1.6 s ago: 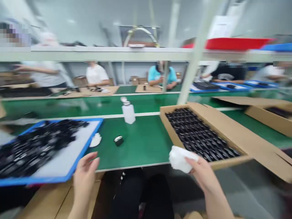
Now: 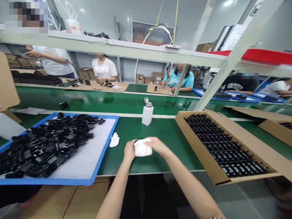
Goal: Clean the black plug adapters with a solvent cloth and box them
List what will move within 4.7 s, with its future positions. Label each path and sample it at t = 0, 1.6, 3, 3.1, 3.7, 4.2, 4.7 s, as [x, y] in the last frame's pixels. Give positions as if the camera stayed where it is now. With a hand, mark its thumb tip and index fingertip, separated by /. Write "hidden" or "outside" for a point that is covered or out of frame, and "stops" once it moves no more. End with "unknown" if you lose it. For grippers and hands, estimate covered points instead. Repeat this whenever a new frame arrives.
folded white cloth: [143, 148] [148, 100] [149, 103] [149, 102] [150, 100] [149, 102] [148, 103]
black adapter body: [63, 105] [63, 105] [63, 105] [63, 105] [63, 105] [118, 102] [122, 111]
left hand: [139, 145]/[140, 141] [142, 147]/[138, 143] [143, 147]/[140, 142] [143, 147]/[140, 142] [121, 120]/[121, 116] [119, 107]/[115, 106] [125, 118]/[122, 115]
right hand: [145, 139]/[142, 140] [148, 104]/[145, 101] [151, 105]/[146, 103] [151, 105]/[146, 103] [150, 103]/[148, 100] [151, 104]/[147, 100] [151, 107]/[146, 102]

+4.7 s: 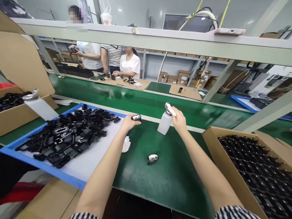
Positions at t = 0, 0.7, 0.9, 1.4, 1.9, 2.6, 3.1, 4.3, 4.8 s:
folded white cloth: [171, 109] [158, 171] [148, 176] [154, 197] [145, 189] [172, 174] [172, 169] stops
black adapter body: [136, 118] [142, 194] [143, 193] [144, 192] [137, 188] [147, 189] [144, 180] [143, 170] [143, 170]
black pronged plug cap: hidden hidden hidden hidden hidden hidden hidden [114, 152] [119, 181]
left hand: [139, 122]/[137, 117] [146, 194]/[147, 168] [146, 194]/[146, 164] [148, 197]/[148, 165] [147, 193]/[148, 165] [147, 192]/[149, 168] [146, 182]/[146, 170] [100, 163]/[111, 155] [128, 168]/[131, 166]
right hand: [173, 115]/[168, 108] [161, 173]/[157, 165] [151, 180]/[146, 170] [158, 206]/[153, 193] [149, 193]/[141, 184] [178, 171]/[176, 160] [234, 171]/[233, 165] [114, 156]/[112, 151] [146, 168]/[141, 170]

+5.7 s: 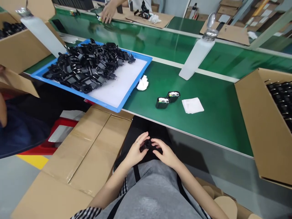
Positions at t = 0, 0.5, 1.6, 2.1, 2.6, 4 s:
black pronged plug cap: [148, 145] [149, 130] [160, 98] [164, 97] stops
left hand: [145, 148]/[149, 134] [151, 131]/[155, 127] [163, 103]/[162, 97] [164, 101]/[158, 103] [162, 105]/[158, 104] [167, 109]/[169, 110]
right hand: [155, 150]/[150, 139] [155, 144]/[148, 138] [165, 100]/[161, 99] [164, 100]/[160, 101] [165, 103]/[165, 104] [173, 114]/[173, 100]

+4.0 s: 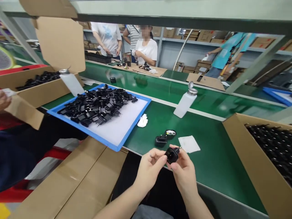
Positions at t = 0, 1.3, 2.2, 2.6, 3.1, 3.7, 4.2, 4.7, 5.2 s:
black adapter body: [170, 134] [169, 132] [171, 131] [173, 131] [168, 132] [281, 144] [261, 122] hidden hidden
black adapter body: [161, 142] [161, 142] [161, 142] [161, 142] [161, 142] [161, 142] [161, 142] [210, 127] [281, 105]
black adapter body: [113, 80] [113, 80] [113, 80] [113, 80] [113, 80] [159, 85] [172, 116] stops
black pronged plug cap: [161, 139] [161, 139] [161, 139] [161, 139] [161, 139] [161, 139] [161, 139] [211, 124] [286, 102]
black pronged plug cap: [172, 155] [170, 130] [171, 130] [173, 129] [168, 129] [286, 141] [264, 120] hidden hidden
left hand: [165, 155]/[167, 155] [168, 136]/[170, 131] [169, 135]/[168, 130] [168, 136]/[169, 130] [157, 110]/[154, 109] [157, 85]/[152, 87] [159, 121]/[161, 118] unknown
right hand: [171, 163]/[170, 146] [172, 133]/[171, 131] [172, 134]/[171, 131] [172, 135]/[172, 133] [167, 134]/[166, 129] [286, 146]/[286, 140] [260, 124]/[262, 122] [226, 134]/[219, 124] [273, 109]/[283, 107]

